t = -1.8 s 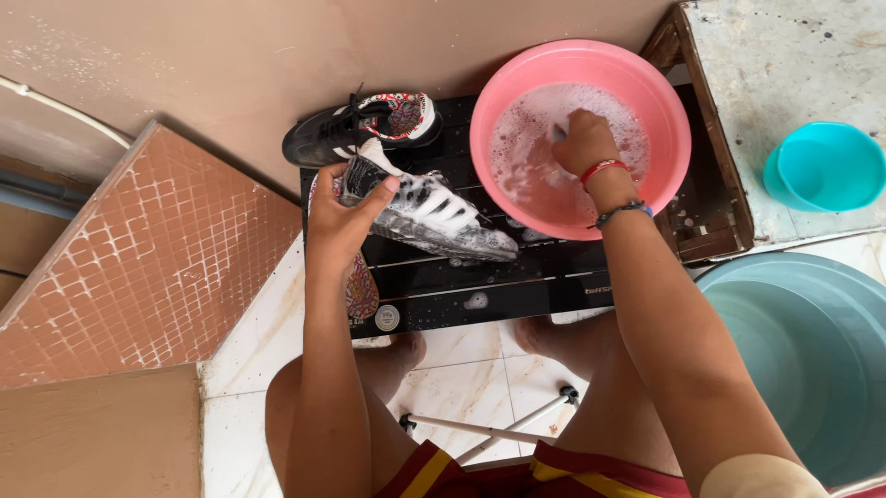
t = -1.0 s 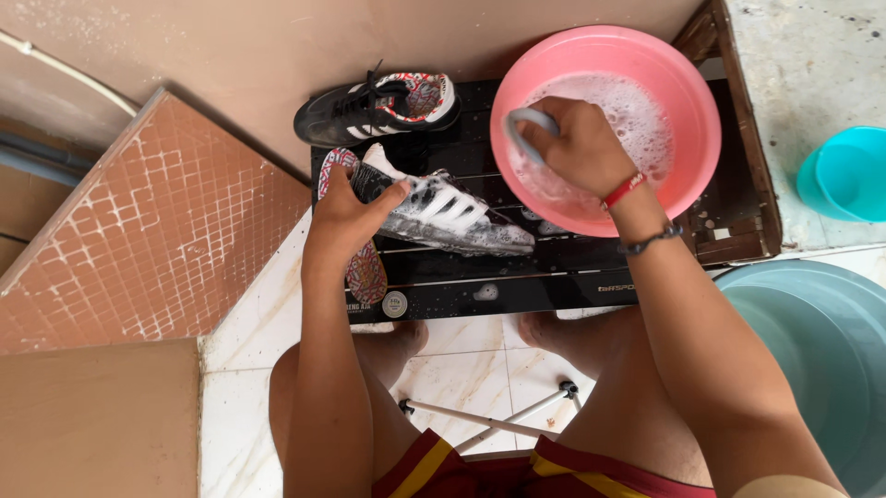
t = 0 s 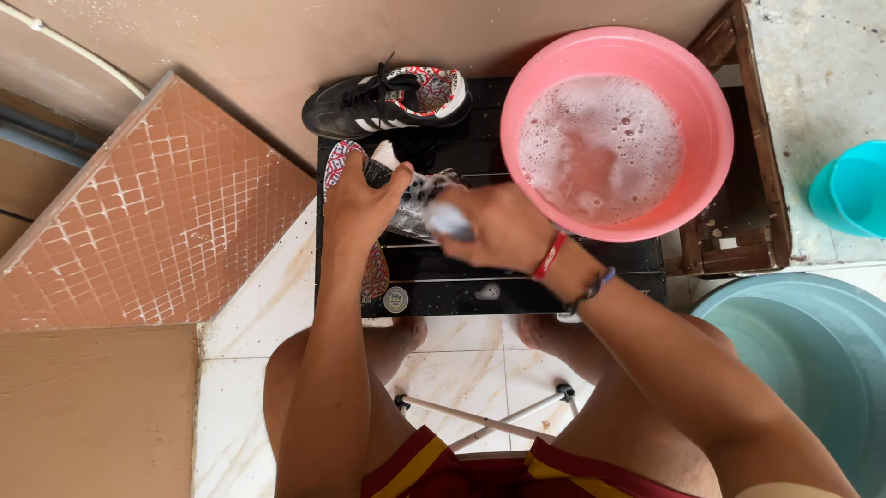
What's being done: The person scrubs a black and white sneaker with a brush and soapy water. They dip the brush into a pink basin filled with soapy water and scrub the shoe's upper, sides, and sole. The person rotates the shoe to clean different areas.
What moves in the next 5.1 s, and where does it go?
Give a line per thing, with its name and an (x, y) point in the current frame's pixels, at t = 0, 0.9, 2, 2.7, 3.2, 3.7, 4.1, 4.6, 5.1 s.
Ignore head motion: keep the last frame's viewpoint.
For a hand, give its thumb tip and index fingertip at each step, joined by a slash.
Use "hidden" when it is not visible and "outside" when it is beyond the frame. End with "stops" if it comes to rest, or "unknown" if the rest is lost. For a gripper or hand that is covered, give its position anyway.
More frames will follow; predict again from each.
small grey-blue scrub brush: (447, 220) (458, 199) (473, 169) (455, 181) (462, 176) (471, 172) (474, 174) (472, 178) (448, 211)
left hand: (400, 158)/(367, 161) (405, 164)/(380, 170) (409, 166)/(382, 171) (412, 165)/(387, 166) (408, 164)/(388, 168) (410, 163)/(388, 169) (409, 164)/(387, 166) (402, 162)/(381, 170) (398, 159)/(362, 159)
right hand: (438, 237)/(438, 209) (448, 219)/(452, 188) (455, 177)/(468, 156) (438, 191)/(450, 166) (449, 183)/(462, 161) (453, 177)/(468, 157) (455, 180)/(470, 158) (456, 182)/(466, 165) (428, 218)/(438, 199)

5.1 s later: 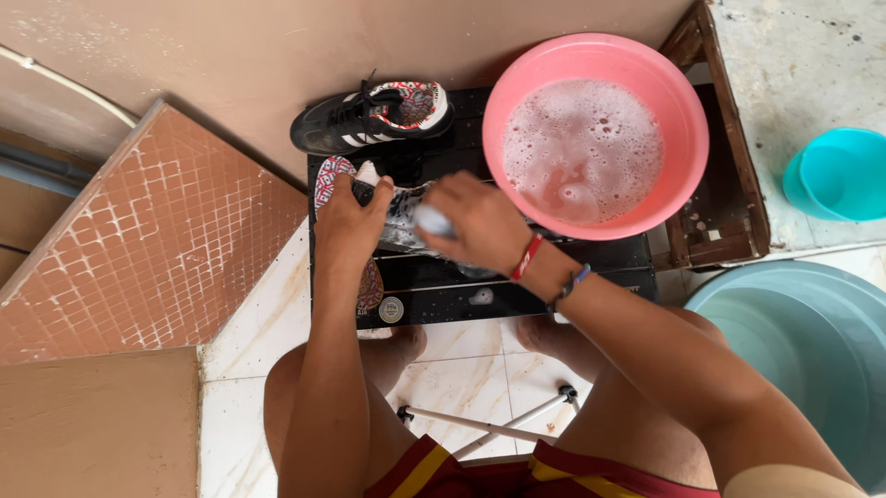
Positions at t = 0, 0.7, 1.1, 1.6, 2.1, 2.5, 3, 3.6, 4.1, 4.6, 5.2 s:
soapy black and white sneaker without laces: (418, 225) (437, 225) (439, 223) (430, 227) (427, 227) (424, 226) (424, 226) (422, 226) (419, 226) stops
small grey-blue scrub brush: (433, 221) (450, 171) (451, 173) (447, 205) (456, 220) (451, 231) (439, 220) (448, 228) (434, 227) stops
left hand: (384, 174)/(350, 175) (372, 169)/(369, 190) (374, 168)/(375, 188) (375, 171)/(361, 189) (372, 176)/(360, 186) (374, 173)/(355, 180) (407, 179)/(344, 175) (405, 178)/(342, 177) (406, 182)/(342, 177) (411, 178)/(352, 175) (396, 167)/(372, 177)
right hand: (415, 229)/(424, 210) (431, 179)/(451, 158) (433, 179)/(450, 160) (429, 214)/(435, 198) (445, 238)/(440, 220) (441, 251)/(437, 234) (432, 235)/(430, 214) (434, 241)/(430, 229) (421, 241)/(420, 221) stops

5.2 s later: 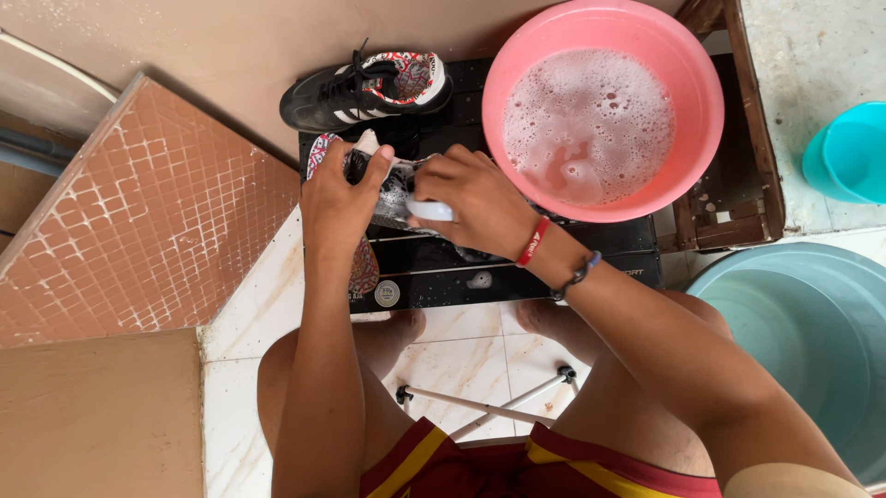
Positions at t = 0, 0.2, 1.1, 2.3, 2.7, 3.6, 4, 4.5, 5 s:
soapy black and white sneaker without laces: (410, 201) (427, 204) (437, 216) (435, 213) (436, 219) (435, 217) stops
small grey-blue scrub brush: (431, 210) (439, 172) (451, 166) (448, 222) (439, 232) (444, 254) (448, 277) (441, 275) (452, 269)
left hand: (388, 142)/(363, 153) (385, 141)/(364, 151) (397, 140)/(373, 142) (405, 133)/(388, 134) (431, 160)/(388, 130) (430, 214)/(388, 110) (434, 214)/(380, 112) (434, 215)/(394, 127) (435, 216)/(392, 127)
right hand: (417, 215)/(417, 201) (418, 177)/(426, 169) (433, 172)/(447, 154) (448, 242)/(436, 220) (442, 250)/(428, 226) (454, 279)/(445, 259) (465, 296)/(446, 278) (453, 291)/(444, 271) (461, 279)/(452, 265)

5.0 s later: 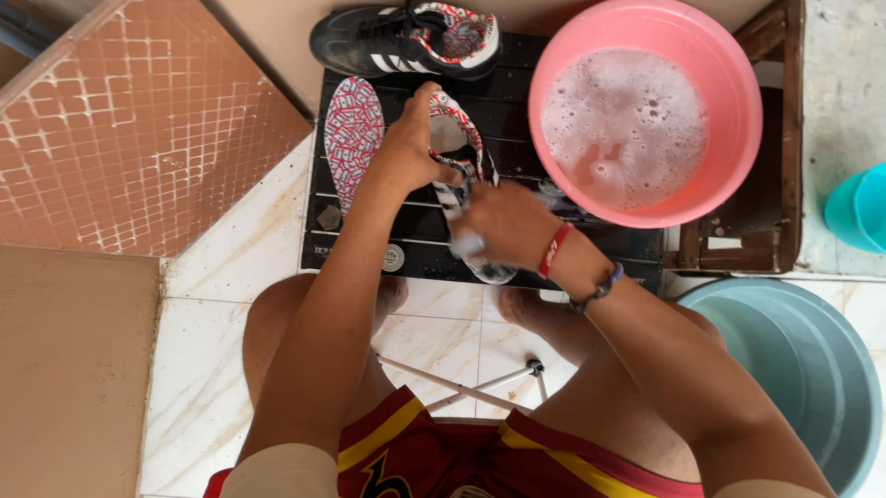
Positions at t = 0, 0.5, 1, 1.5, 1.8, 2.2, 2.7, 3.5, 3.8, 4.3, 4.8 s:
small grey-blue scrub brush: (467, 245) (458, 203) (450, 241) (475, 249) (472, 210) (468, 200) (467, 187) (451, 200) (463, 223) (464, 230) (468, 238)
left hand: (460, 188)/(436, 85) (456, 173)/(441, 88) (459, 182)/(440, 89) (455, 180)/(442, 90) (454, 177)/(444, 89) (459, 178)/(444, 85) (446, 170)/(445, 81) (438, 163)/(446, 86) (439, 165)/(444, 83) (439, 165)/(442, 84) (449, 175)/(440, 82)
right hand: (473, 257)/(467, 241) (460, 207)/(447, 186) (460, 253)/(451, 242) (479, 272)/(463, 258) (462, 223)/(458, 217) (461, 212)/(458, 196) (455, 196)/(461, 192) (444, 207)/(440, 192) (457, 232)/(448, 214) (471, 246)/(453, 224) (476, 261)/(467, 238)

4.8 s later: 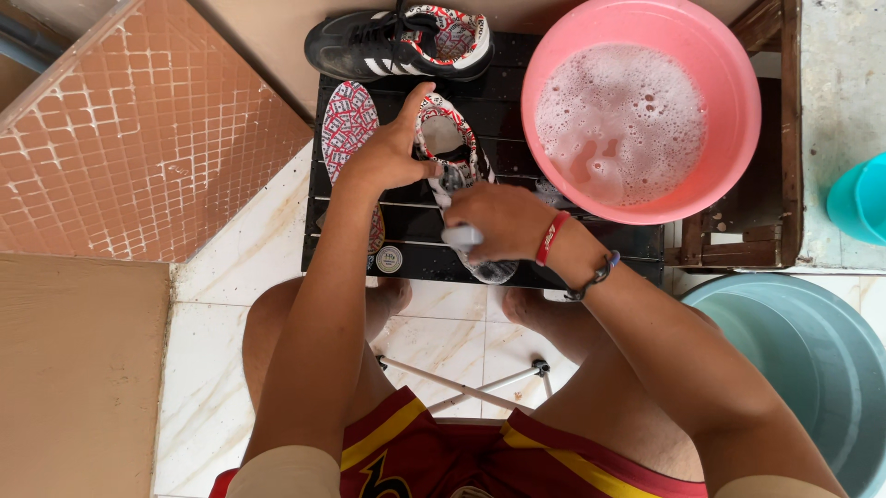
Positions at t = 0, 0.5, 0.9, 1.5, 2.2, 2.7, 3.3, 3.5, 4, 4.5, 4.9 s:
small grey-blue scrub brush: (462, 238) (472, 267) (502, 185) (585, 138) (542, 135) (479, 224) (470, 261) (472, 234) (465, 259) (470, 251) (470, 248)
left hand: (443, 175)/(432, 83) (444, 173)/(435, 84) (439, 176)/(428, 79) (484, 184)/(433, 80) (483, 186)/(431, 85) (474, 185)/(438, 84) (485, 192)/(437, 83) (459, 175)/(440, 82) (484, 193)/(439, 82) (486, 193)/(438, 81) (493, 192)/(439, 83)
right hand: (472, 260)/(461, 238) (491, 293)/(474, 270) (492, 208)/(494, 183) (574, 159)/(592, 123) (529, 173)/(547, 123) (493, 249)/(471, 213) (491, 273)/(466, 255) (487, 251)/(468, 221) (486, 271)/(459, 250) (486, 274)/(463, 244) (487, 266)/(467, 239)

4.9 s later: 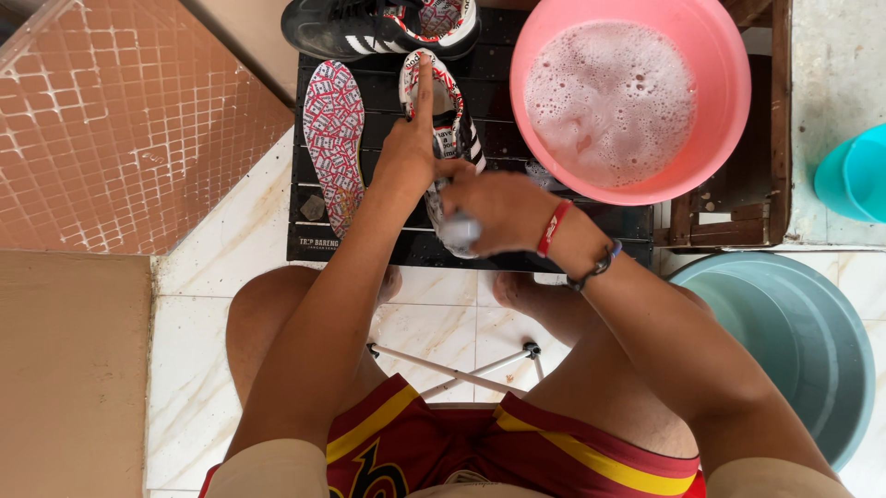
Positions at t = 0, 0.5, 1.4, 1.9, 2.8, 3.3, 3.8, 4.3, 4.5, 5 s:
soapy black and white sneaker without laces: (447, 152) (447, 155) (446, 154) (445, 153) (442, 163) (429, 180) (428, 173) (431, 177) (415, 175) (415, 175)
small grey-blue scrub brush: (460, 231) (455, 254) (463, 214) (456, 237) (507, 194) (511, 208) (516, 202) (496, 206) (471, 226) (429, 231)
red and white patterned insole: (334, 147) (334, 147) (334, 147) (334, 147) (334, 147) (334, 147) (334, 147) (334, 147) (334, 147) (327, 198)
left hand: (482, 174)/(422, 59) (471, 176)/(423, 58) (450, 161)/(425, 58) (471, 176)/(423, 58) (425, 224)/(465, 141) (402, 220)/(409, 134) (385, 199)/(419, 133) (422, 222)/(432, 130) (366, 107)/(339, 55) (286, 146)/(271, 139)
right hand: (477, 249)/(456, 222) (476, 270)/(451, 248) (478, 231)/(460, 206) (472, 256)/(453, 234) (483, 207)/(494, 162) (497, 211)/(515, 170) (501, 206)/(518, 163) (477, 221)/(481, 172) (468, 243)/(450, 211) (423, 250)/(407, 211)

